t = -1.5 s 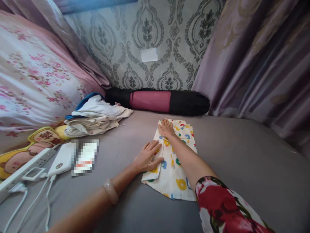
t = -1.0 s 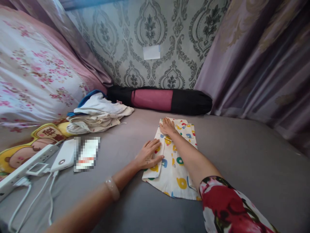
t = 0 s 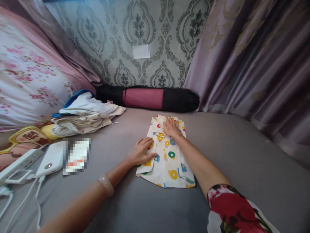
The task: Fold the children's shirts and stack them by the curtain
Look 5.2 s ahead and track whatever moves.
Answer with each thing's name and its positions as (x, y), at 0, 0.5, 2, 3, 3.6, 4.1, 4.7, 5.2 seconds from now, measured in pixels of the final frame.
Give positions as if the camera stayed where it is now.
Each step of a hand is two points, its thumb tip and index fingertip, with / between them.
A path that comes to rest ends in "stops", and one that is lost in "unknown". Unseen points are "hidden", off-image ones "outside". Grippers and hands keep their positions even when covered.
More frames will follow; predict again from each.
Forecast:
white children's shirt with colorful letters: (166, 152) (166, 152) (166, 152) (166, 152) (167, 150) (168, 141) stops
left hand: (156, 155)/(155, 141) (156, 155)/(155, 142) (160, 159)/(157, 152) (143, 178)/(146, 173) (144, 166)/(148, 164) (146, 151)/(141, 156) (150, 153)/(152, 145) (162, 158)/(163, 147)
right hand: (164, 122)/(166, 118) (168, 123)/(171, 120) (176, 157)/(178, 146) (193, 189)/(184, 179) (194, 176)/(185, 173) (191, 158)/(191, 162) (185, 159)/(182, 152) (164, 164)/(163, 150)

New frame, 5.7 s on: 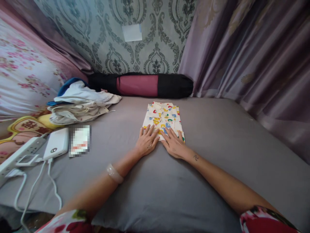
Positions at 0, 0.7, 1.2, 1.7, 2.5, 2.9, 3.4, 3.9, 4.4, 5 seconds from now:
white children's shirt with colorful letters: (163, 122) (163, 122) (163, 122) (163, 122) (163, 122) (163, 122) (163, 122) (163, 120) (164, 129) (164, 141)
left hand: (159, 138)/(159, 129) (159, 138)/(157, 129) (152, 134)/(149, 127) (155, 135)/(155, 127) (158, 137)/(158, 129) (161, 142)/(161, 132) (161, 141)/(161, 140) (158, 139)/(159, 137) (138, 147)/(151, 143) (138, 160)/(144, 158)
right hand: (163, 141)/(161, 131) (167, 139)/(165, 130) (174, 138)/(176, 129) (167, 137)/(168, 128) (162, 137)/(160, 128) (166, 140)/(164, 131) (164, 141)/(164, 131) (178, 138)/(170, 131) (191, 149)/(177, 141) (195, 160)/(183, 157)

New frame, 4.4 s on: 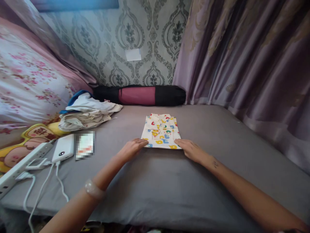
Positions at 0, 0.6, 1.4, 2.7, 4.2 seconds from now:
white children's shirt with colorful letters: (161, 131) (161, 140) (164, 131) stops
left hand: (139, 148)/(150, 144) (139, 159)/(144, 157) (147, 125)/(148, 127) (146, 127)/(144, 129) (160, 128)/(154, 122)
right hand: (186, 148)/(173, 142) (189, 156)/(179, 155) (178, 124)/(178, 125) (179, 127)/(180, 127) (165, 128)/(168, 121)

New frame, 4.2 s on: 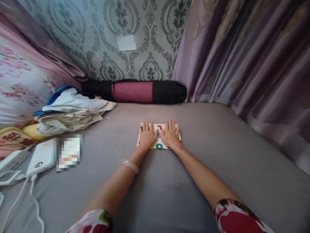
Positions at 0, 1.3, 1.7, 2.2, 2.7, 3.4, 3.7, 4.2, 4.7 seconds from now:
left hand: (157, 130)/(151, 123) (151, 132)/(148, 126) (157, 138)/(154, 131) (149, 137)/(147, 131) (139, 136)/(139, 131) (133, 135)/(136, 131) (132, 134)/(135, 131) (132, 135)/(135, 131) (134, 132)/(137, 130)
right hand: (163, 130)/(167, 122) (169, 132)/(171, 125) (161, 137)/(162, 128) (157, 134)/(159, 125) (153, 134)/(156, 126) (146, 132)/(148, 125) (141, 131)/(142, 124) (140, 131)/(141, 125) (138, 138)/(139, 130)

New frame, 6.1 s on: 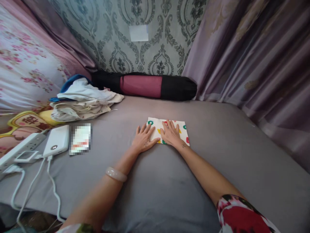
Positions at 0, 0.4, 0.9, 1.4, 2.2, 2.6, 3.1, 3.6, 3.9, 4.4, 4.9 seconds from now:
white children's shirt with colorful letters: (167, 131) (167, 131) (167, 131) (167, 131) (166, 132) (166, 132) (167, 131) (171, 106) (168, 120) (167, 128) (167, 128)
left hand: (159, 139)/(155, 128) (159, 139)/(155, 128) (159, 139)/(155, 128) (159, 139)/(155, 128) (155, 122)/(155, 119) (154, 123)/(155, 120) (155, 119)/(155, 118) (154, 99)/(157, 97) (151, 119)/(159, 116) (146, 135)/(157, 134) (163, 124)/(163, 118)
right hand: (161, 129)/(163, 122) (163, 128)/(165, 122) (170, 128)/(174, 122) (175, 131)/(178, 124) (177, 124)/(176, 122) (179, 127)/(175, 124) (180, 126)/(177, 124) (189, 106)/(184, 106) (186, 124)/(181, 124) (186, 140)/(178, 139) (170, 125)/(169, 118)

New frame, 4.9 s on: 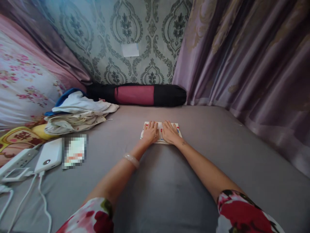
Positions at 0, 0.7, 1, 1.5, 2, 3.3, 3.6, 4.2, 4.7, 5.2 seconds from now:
left hand: (157, 130)/(157, 124) (159, 130)/(160, 124) (159, 130)/(159, 124) (159, 129)/(154, 123) (155, 128)/(151, 124) (143, 130)/(143, 125) (141, 129)/(141, 125) (139, 130)/(141, 126) stops
right hand: (163, 130)/(162, 123) (162, 130)/(161, 124) (162, 130)/(161, 124) (163, 129)/(166, 123) (169, 128)/(172, 123) (163, 128)/(165, 123) (157, 129)/(160, 123) (152, 128)/(154, 122) (150, 129)/(153, 123) (145, 129)/(146, 124)

